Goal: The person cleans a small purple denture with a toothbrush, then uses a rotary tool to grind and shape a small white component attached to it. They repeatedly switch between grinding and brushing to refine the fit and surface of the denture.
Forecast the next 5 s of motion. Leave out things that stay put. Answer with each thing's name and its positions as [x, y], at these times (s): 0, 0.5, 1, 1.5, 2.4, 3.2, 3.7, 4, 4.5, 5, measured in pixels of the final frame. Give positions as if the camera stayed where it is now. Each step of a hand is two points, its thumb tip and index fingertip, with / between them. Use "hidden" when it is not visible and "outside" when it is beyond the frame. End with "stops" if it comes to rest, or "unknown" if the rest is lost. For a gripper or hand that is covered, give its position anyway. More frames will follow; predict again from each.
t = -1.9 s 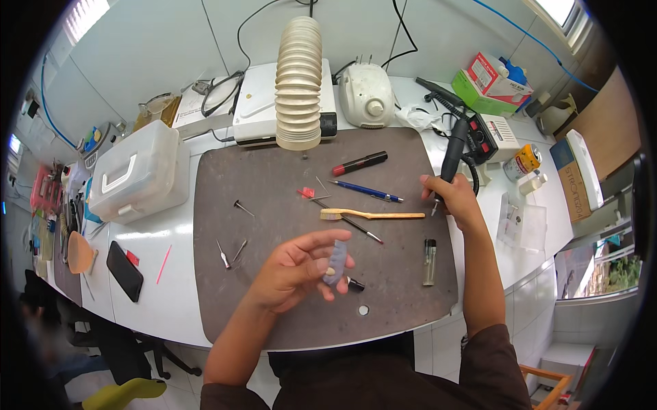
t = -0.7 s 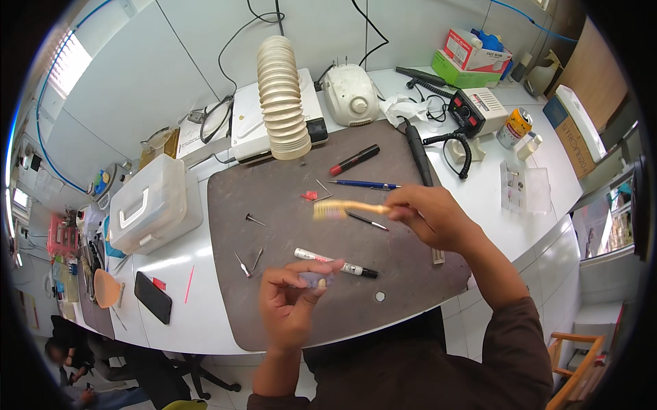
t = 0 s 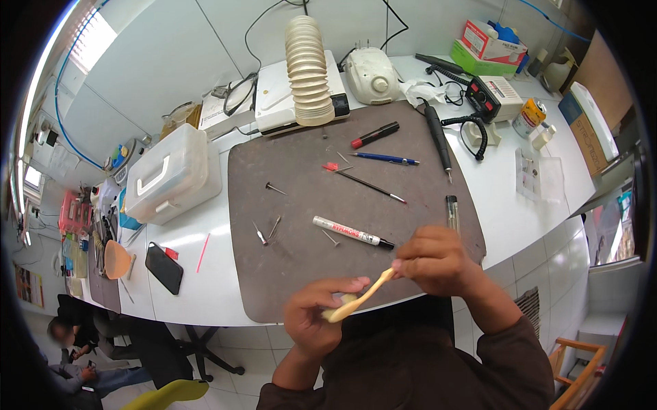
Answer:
purple denture model: [333, 283] [330, 315] [368, 313] [392, 333] [385, 324] [389, 339] [382, 331] [374, 330] [389, 337] [400, 342]
yellow toothbrush: [382, 280] [415, 278] [438, 289] [446, 299] [431, 309] [445, 310] [440, 293] [418, 244] [414, 211] [414, 211]
small white tooth crown: [342, 286] [342, 316] [364, 324] [385, 345] hidden [389, 352] [385, 341] [379, 335] [393, 339] [402, 341]
left hand: [352, 299]/[330, 300] [346, 316]/[314, 304] [352, 324]/[378, 274] [372, 345]/[414, 298] [388, 340]/[389, 296] [382, 359]/[396, 301] [382, 343]/[383, 297] [382, 336]/[353, 335] [397, 346]/[369, 354] [410, 353]/[396, 360]
right hand: [403, 266]/[405, 262] [426, 277]/[436, 268] [445, 291]/[453, 279] [450, 301]/[456, 289] [443, 302]/[451, 300] [456, 303]/[464, 298] [456, 289]/[465, 289] [444, 255]/[450, 244] [403, 339]/[407, 318] [413, 332]/[409, 324]

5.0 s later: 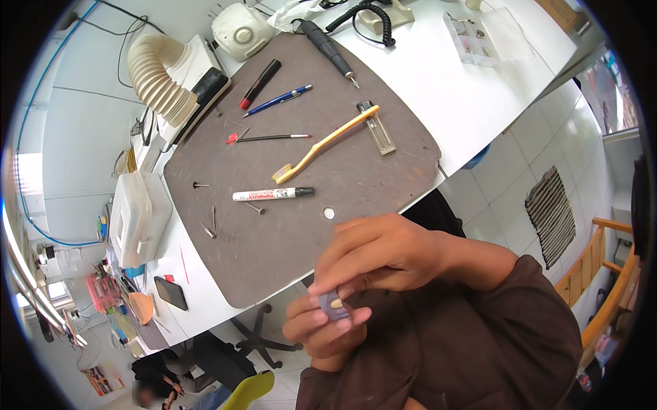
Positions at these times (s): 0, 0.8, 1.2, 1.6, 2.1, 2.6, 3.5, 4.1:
purple denture model: [334, 305] [339, 319] [337, 312] [355, 297] [367, 313] [367, 315] [378, 313] [370, 307]
small white tooth crown: [337, 303] [338, 314] [337, 307] [358, 296] [360, 310] [360, 313] [377, 308] [360, 307]
left hand: [366, 312]/[348, 323] [379, 301]/[367, 332] [387, 327]/[351, 332] [385, 319]/[354, 320] [405, 303]/[390, 324] [405, 304]/[392, 325] [413, 326]/[378, 331] [398, 288]/[398, 318]
right hand: [342, 293]/[317, 290] [346, 305]/[313, 308] [347, 303]/[330, 294] [368, 297]/[347, 275] [355, 307]/[336, 314] [353, 309]/[334, 319] [379, 305]/[354, 293] [354, 302]/[337, 319]

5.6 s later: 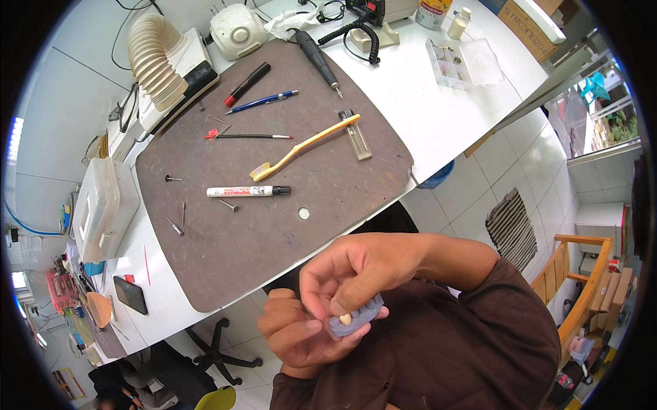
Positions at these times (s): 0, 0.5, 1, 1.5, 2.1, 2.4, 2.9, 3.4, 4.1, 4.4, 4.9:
purple denture model: [355, 319] [353, 319] [340, 299] [264, 240] [203, 182] [209, 181] hidden hidden hidden [193, 174] [193, 174]
black rotary tool handpiece: [317, 59] [317, 59] [317, 59] [317, 59] [317, 59] [317, 59] [318, 58] [355, 4] [373, 30] [375, 27] [277, 127]
small white tooth crown: [345, 319] [344, 319] [331, 297] [252, 207] [224, 147] [227, 150] [234, 157] [230, 159] [217, 174] [217, 176] [227, 188]
left hand: [368, 322]/[311, 324] [367, 322]/[314, 324] [346, 302]/[309, 294] [264, 213]/[245, 204] [229, 152]/[222, 143] [229, 157]/[222, 151] [232, 166]/[226, 158] [228, 166]/[224, 157] [221, 181]/[208, 174] [220, 181]/[207, 175] [226, 194]/[215, 187]
right hand: [334, 314]/[319, 318] [332, 316]/[317, 315] [317, 287]/[310, 291] [262, 211]/[252, 197] [225, 149]/[228, 144] [228, 156]/[232, 149] [317, 88]/[352, 79] [333, 17]/[333, 19] [358, 20]/[365, 10] [357, 16]/[362, 5] [265, 185]/[238, 155]

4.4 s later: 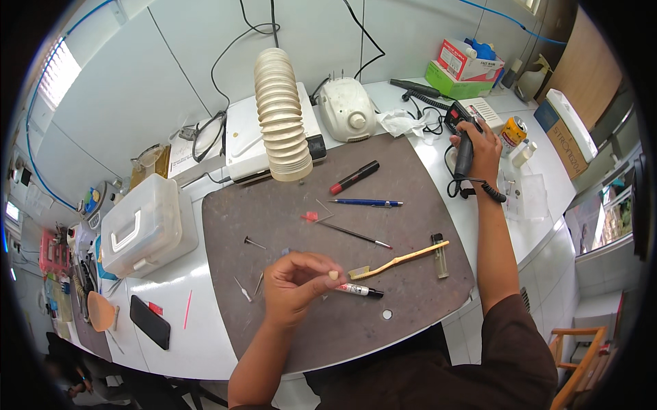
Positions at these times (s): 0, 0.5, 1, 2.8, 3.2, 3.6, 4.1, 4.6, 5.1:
black rotary tool handpiece: [465, 152] [443, 275] [438, 281] [436, 275] [442, 276] stops
small white tooth crown: [334, 275] [341, 288] [344, 291] [345, 290] [347, 297] [348, 299] [346, 297] [347, 295] [348, 304]
left hand: [335, 280]/[324, 271] [339, 293]/[329, 284] [342, 294]/[334, 288] [342, 295]/[332, 286] [345, 301]/[333, 294] [346, 304]/[335, 298] [344, 302]/[333, 296] [344, 300]/[333, 294] [349, 308]/[334, 303]
right hand: [454, 137]/[461, 127] [397, 304]/[389, 279] [388, 306]/[390, 282] [386, 299]/[384, 277] [393, 306]/[393, 280] [392, 310]/[394, 286] [391, 308]/[393, 285] [389, 306]/[390, 283] [393, 311]/[398, 287]

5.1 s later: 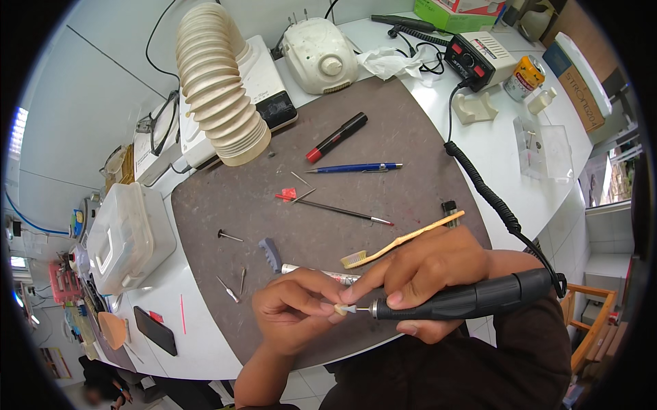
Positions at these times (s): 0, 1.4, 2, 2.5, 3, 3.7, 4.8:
left hand: [342, 314]/[322, 311] [337, 311]/[319, 306] [344, 321]/[325, 319] [346, 324]/[328, 322] [344, 322]/[327, 320] [346, 323]/[329, 320] [330, 306]/[313, 303]
right hand: [394, 322]/[399, 302] [391, 318]/[392, 301] [402, 324]/[404, 306] [400, 326]/[403, 313] [399, 325]/[402, 310] [400, 327]/[400, 313] [386, 309]/[387, 285]

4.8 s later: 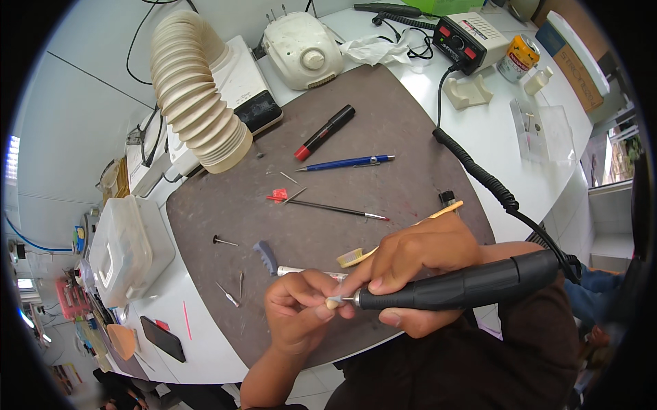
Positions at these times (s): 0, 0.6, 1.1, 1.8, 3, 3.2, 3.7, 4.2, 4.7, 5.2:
black rotary tool handpiece: [457, 288] [458, 296] [457, 307] [458, 310] [457, 312] [457, 313] [457, 314] [413, 279] [417, 287] [429, 236]
small white tooth crown: [332, 303] [330, 310] [333, 312] [335, 316] [335, 316] [334, 316] [335, 314] [346, 307] [351, 284] hidden
left hand: [325, 308]/[309, 306] [328, 313]/[308, 313] [333, 317]/[311, 315] [337, 323]/[314, 321] [336, 322]/[313, 319] [335, 322]/[313, 320] [336, 320]/[313, 319] [348, 311]/[331, 316] [342, 286]/[322, 259] [262, 257]/[264, 241]
right hand: [382, 312]/[380, 288] [384, 321]/[387, 301] [384, 328]/[387, 308] [389, 332]/[387, 314] [388, 333]/[390, 318] [389, 334]/[389, 318] [389, 337]/[387, 319] [359, 310]/[356, 287] [369, 290]/[366, 289] [363, 249]/[376, 234]

